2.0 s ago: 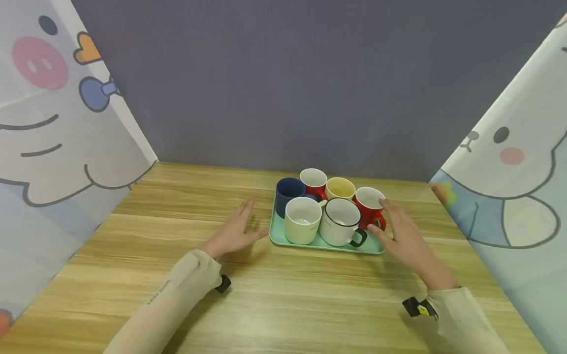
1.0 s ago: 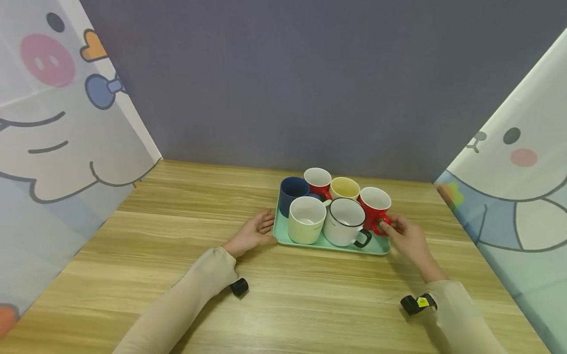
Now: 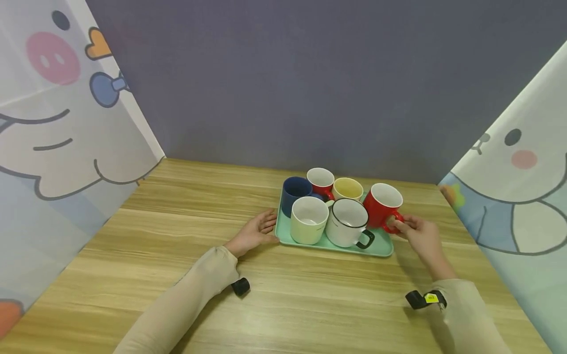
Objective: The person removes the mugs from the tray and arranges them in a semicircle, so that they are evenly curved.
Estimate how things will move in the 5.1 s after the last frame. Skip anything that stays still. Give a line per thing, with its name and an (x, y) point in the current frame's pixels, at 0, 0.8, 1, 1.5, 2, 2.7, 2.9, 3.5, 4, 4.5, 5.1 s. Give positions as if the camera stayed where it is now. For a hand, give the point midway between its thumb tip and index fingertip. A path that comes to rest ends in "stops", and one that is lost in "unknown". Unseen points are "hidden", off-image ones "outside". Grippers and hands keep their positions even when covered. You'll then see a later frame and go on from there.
red mug: (383, 205) (400, 196) (402, 196) (404, 200) (404, 209) stops
right hand: (401, 224) (420, 213) (420, 211) (424, 218) (425, 229) (423, 228) (424, 227) (434, 217) (387, 230) (365, 241) (368, 238)

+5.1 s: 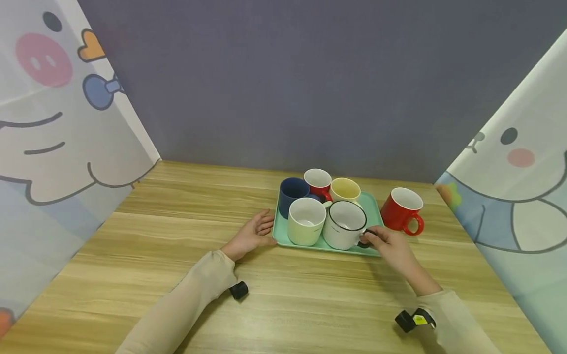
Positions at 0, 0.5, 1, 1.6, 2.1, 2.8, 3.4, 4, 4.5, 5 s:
white mug with black rim: (345, 224) (346, 225) (353, 220) (363, 209) (379, 194) (401, 177) (417, 168) (430, 169) (428, 182) (420, 191)
right hand: (366, 238) (371, 236) (380, 230) (393, 217) (407, 205) (432, 187) (446, 179) (455, 180) (447, 196) (442, 206)

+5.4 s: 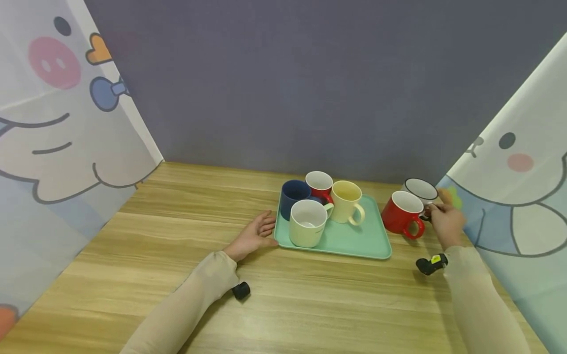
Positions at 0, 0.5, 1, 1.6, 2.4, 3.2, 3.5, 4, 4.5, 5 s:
yellow mug: (346, 201) (346, 201) (346, 201) (346, 201) (346, 201) (344, 199) (344, 200) (348, 199) (361, 187) (385, 178)
right hand: (438, 207) (441, 207) (457, 204) (425, 202) (372, 216) (359, 215) (359, 215) (363, 212) (379, 201) (405, 192)

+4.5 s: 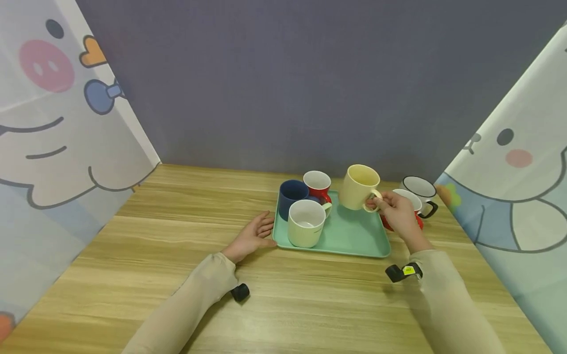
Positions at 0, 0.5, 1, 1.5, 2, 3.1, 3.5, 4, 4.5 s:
yellow mug: (359, 187) (383, 177) (408, 176) (437, 177) (463, 183) (454, 206) (450, 208) stops
right hand: (377, 200) (402, 190) (429, 189) (460, 191) (483, 199) (469, 222) (464, 223) (464, 223) (481, 217)

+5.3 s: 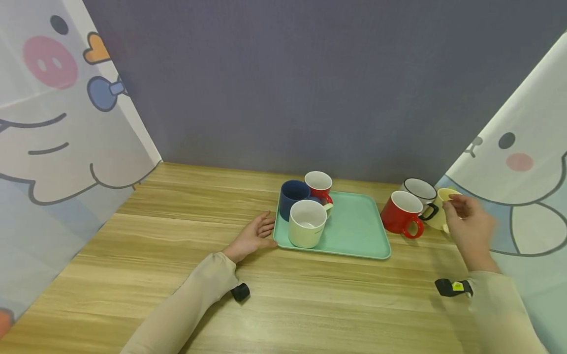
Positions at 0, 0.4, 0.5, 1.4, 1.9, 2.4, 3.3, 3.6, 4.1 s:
red mug: (318, 186) (318, 186) (318, 186) (318, 186) (319, 185) (320, 186) (340, 189) (350, 188) (369, 188)
right hand: (457, 201) (410, 200) (397, 201) (337, 205) (329, 203) (332, 203) (352, 203) (365, 202) (387, 203)

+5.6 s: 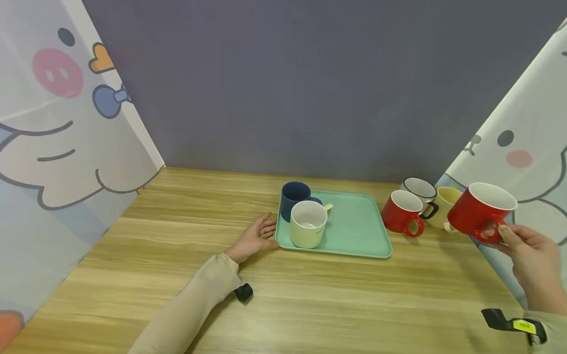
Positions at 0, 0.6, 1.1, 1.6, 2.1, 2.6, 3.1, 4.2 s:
red mug: (481, 209) (497, 233) (487, 238) (479, 236) (474, 232) stops
right hand: (504, 228) (520, 247) (505, 252) (495, 252) (488, 250) unknown

